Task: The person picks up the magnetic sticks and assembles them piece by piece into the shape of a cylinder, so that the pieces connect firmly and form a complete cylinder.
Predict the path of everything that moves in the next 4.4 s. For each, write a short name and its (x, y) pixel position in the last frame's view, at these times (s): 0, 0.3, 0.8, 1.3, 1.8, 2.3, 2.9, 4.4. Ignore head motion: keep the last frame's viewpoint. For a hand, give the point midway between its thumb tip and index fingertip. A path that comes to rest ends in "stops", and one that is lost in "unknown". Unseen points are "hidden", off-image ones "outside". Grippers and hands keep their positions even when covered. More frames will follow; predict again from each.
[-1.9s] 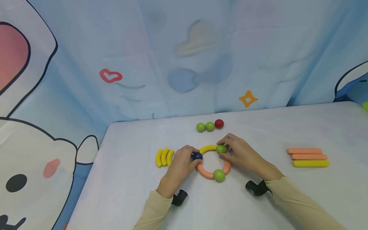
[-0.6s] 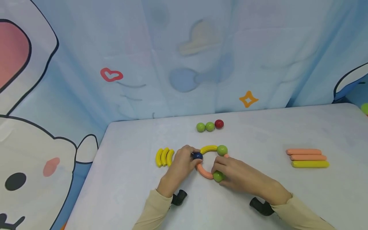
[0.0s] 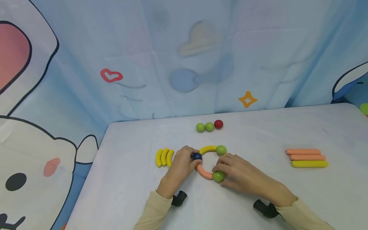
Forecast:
straight pink magnetic stick: (303, 152) (303, 152) (303, 152) (303, 152) (303, 152) (303, 152) hidden (272, 145)
left hand: (210, 156) (208, 166) (207, 157) (218, 148) (218, 146) (216, 169) (212, 169) (213, 169)
right hand: (226, 177) (231, 171) (233, 168) (233, 170) (232, 169) (233, 168) (280, 149) (273, 145)

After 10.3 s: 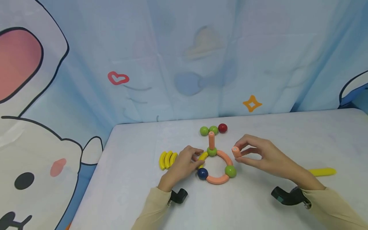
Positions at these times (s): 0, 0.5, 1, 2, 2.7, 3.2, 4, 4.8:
straight pink magnetic stick: (237, 153) (231, 160) stops
straight yellow magnetic stick: (320, 172) (320, 172) (320, 172) (318, 173) (310, 176) (253, 146) (196, 163) (199, 163)
right hand: (244, 155) (239, 160) (239, 162) (309, 167) (310, 173) (260, 151) (205, 163) (208, 163)

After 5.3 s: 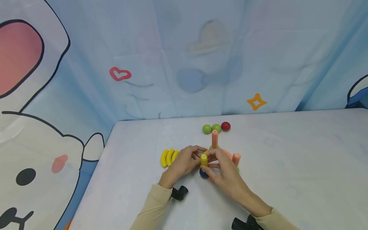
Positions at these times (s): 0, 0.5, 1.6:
right hand: (213, 161) (216, 159) (234, 124)

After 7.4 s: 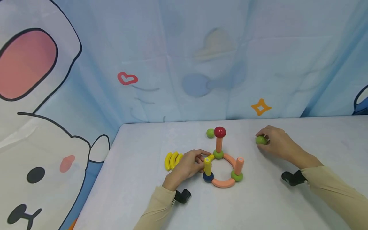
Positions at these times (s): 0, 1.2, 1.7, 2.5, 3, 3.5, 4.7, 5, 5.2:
green magnetic ball: (262, 141) (245, 153) (244, 157) stops
left hand: (217, 159) (217, 159) (217, 158) (217, 158) (215, 155) (223, 169) (214, 146) (230, 144) (232, 145)
right hand: (266, 140) (250, 158) (249, 162) (249, 162) (245, 169) (243, 175) stops

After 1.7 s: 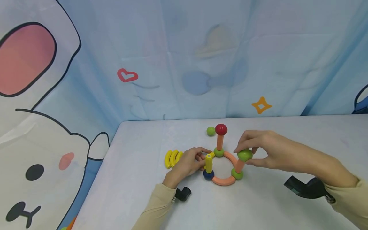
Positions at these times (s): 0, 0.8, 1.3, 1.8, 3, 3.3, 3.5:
left hand: (217, 156) (217, 156) (216, 153) (223, 167) (214, 144) (230, 142) (233, 143)
right hand: (250, 160) (249, 160) (245, 167) (244, 173) stops

